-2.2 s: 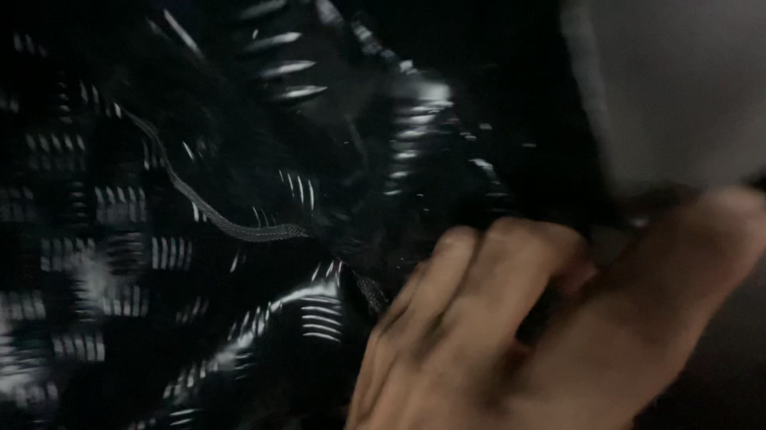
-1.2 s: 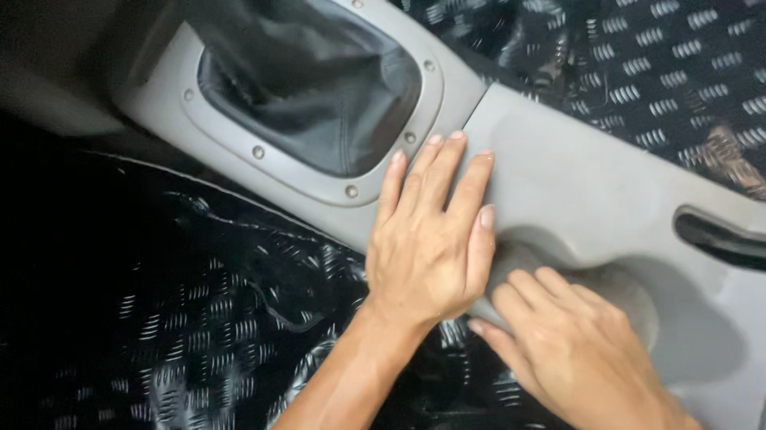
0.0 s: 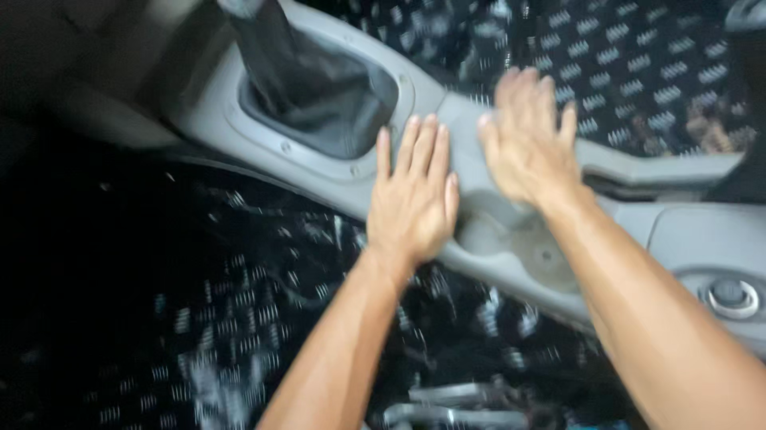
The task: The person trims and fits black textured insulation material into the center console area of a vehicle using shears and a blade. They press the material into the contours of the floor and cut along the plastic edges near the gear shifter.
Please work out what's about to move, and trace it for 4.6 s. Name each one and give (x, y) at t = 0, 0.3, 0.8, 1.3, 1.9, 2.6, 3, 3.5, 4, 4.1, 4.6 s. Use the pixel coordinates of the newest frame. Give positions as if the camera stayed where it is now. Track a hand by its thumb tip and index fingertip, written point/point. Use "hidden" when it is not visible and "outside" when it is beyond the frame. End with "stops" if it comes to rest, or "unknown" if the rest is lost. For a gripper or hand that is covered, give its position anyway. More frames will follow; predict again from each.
left hand: (457, 183)/(443, 136) (471, 276)/(463, 236) (490, 286)/(497, 249) (432, 295)/(422, 270) (418, 280)/(399, 269) (407, 306)/(396, 288) (356, 399)/(350, 370) outside outside outside (368, 398)/(369, 354)
right hand: (494, 108)/(523, 59) (483, 127)/(504, 90) (466, 59)/(487, 17) (445, 96)/(462, 68) (425, 188)/(452, 125) (423, 178)/(447, 123) (417, 211)/(442, 134) (416, 239)/(433, 150) (445, 236)/(469, 153) (444, 241)/(467, 158) (443, 244)/(454, 159)

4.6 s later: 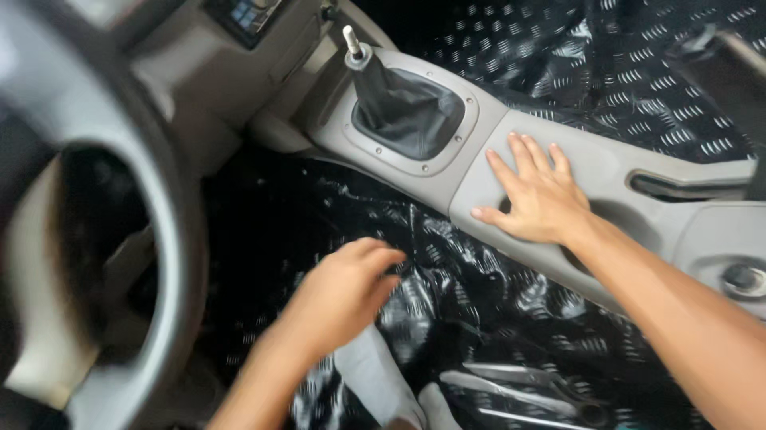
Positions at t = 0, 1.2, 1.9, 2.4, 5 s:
large metal shears: (545, 380) (545, 380) (527, 365) (501, 357) (507, 313)
left hand: (391, 279)/(396, 253) (406, 189)/(412, 176) (416, 195)/(417, 183) (426, 199)/(429, 188) (413, 223)/(443, 235)
right hand: (475, 214)/(490, 149) (524, 362)/(521, 336) (549, 390)/(536, 349) (509, 378)/(493, 343) (554, 392)/(549, 359)

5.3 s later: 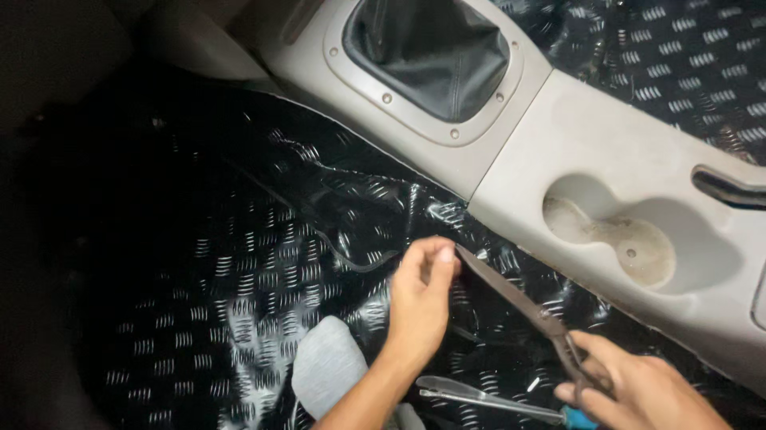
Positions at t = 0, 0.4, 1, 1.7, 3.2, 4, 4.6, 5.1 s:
large metal shears: (551, 325) (594, 275) (582, 176) (557, 179) (502, 157) (495, 164) (498, 164) (499, 175)
left hand: (448, 245)/(454, 243) (435, 204)/(445, 184) (442, 205)/(457, 192) (439, 204)/(454, 192) (452, 200)/(459, 192) (449, 202)/(461, 195) (452, 203)/(463, 191) (451, 202)/(463, 188)
right hand: (565, 393)/(579, 340) (645, 353)/(646, 287) (666, 181)/(649, 138) (643, 183)/(605, 133) (611, 133)/(533, 88) (625, 144)/(534, 104) (637, 153)/(540, 107) (627, 172)/(536, 137)

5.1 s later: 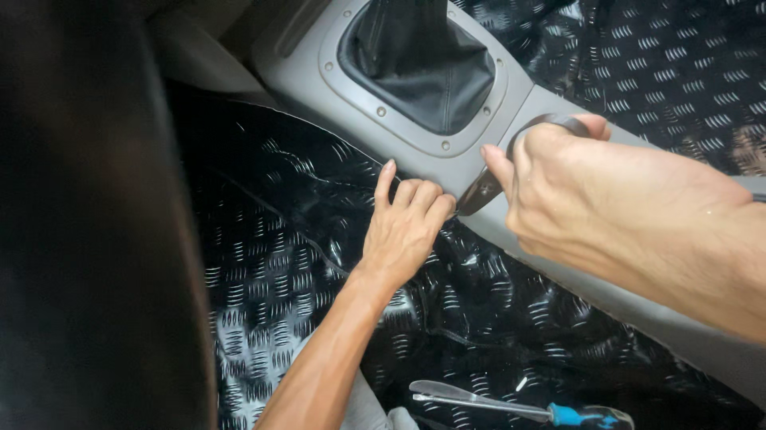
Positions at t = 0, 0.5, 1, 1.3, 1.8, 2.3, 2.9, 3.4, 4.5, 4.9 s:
large metal shears: (486, 188) (482, 193) (534, 180) (584, 307) (533, 384) (502, 285) (469, 243) (461, 234) (505, 216) (624, 126)
left hand: (440, 214)/(451, 200) (440, 216)/(448, 203) (431, 219)/(447, 205) (449, 259)/(447, 227) (482, 377)/(459, 363) (439, 267)/(428, 243) (437, 230)/(450, 207) (443, 221)/(449, 208) stops
right hand: (601, 185)/(519, 153) (597, 225)/(524, 176) (643, 208)/(642, 179) (665, 368)/(635, 319) (565, 396)/(550, 349) (493, 292)/(496, 287) (459, 241)/(460, 247) (456, 235)/(460, 242) (524, 232)/(529, 223) (503, 192)/(505, 193)

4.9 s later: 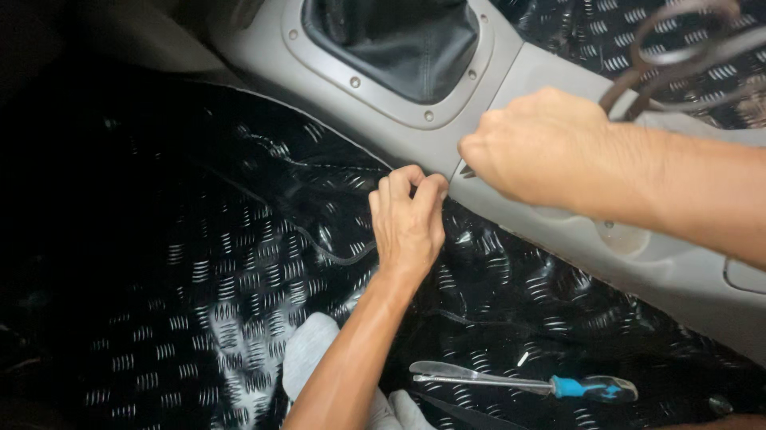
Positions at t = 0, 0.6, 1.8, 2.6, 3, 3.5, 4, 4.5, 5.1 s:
large metal shears: (640, 81) (535, 82) (510, 107) (520, 96) (504, 98) (506, 108) (552, 76) (532, 98) (509, 112)
left hand: (441, 192)/(444, 184) (439, 193)/(436, 176) (428, 202)/(433, 179) (435, 193)/(434, 174) (430, 195)/(432, 174) (429, 197)/(433, 175) (443, 195)/(440, 179) (434, 195)/(434, 174) (428, 200)/(432, 184)
right hand: (504, 163)/(506, 164) (471, 179)/(478, 179) (475, 185)/(486, 178) (465, 184)/(453, 182) (470, 183)/(463, 179) (469, 191)/(468, 188) (475, 168)/(474, 169) (465, 188)/(451, 186) (477, 188)/(490, 184)

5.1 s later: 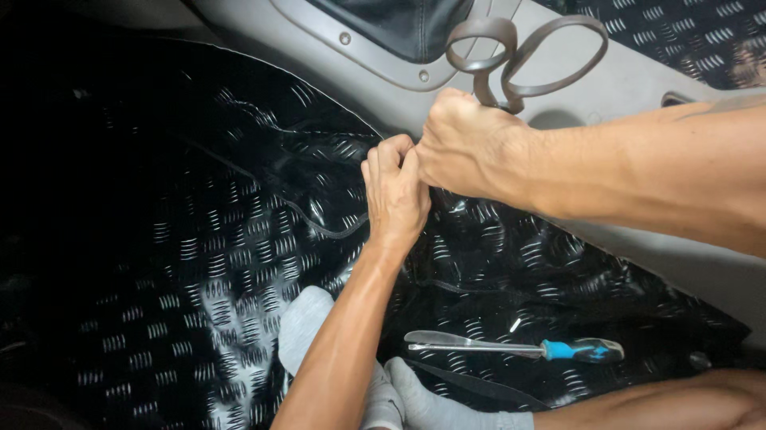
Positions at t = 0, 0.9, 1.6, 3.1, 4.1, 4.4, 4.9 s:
large metal shears: (503, 78) (498, 64) (497, 101) (489, 88) (558, 61) (506, 77) (496, 78)
right hand: (469, 159)/(483, 154) (464, 159)/(448, 154) (465, 165)/(474, 155) (463, 159)/(476, 150) (469, 151)/(473, 149) (449, 156)/(455, 155) (461, 158)/(470, 157)

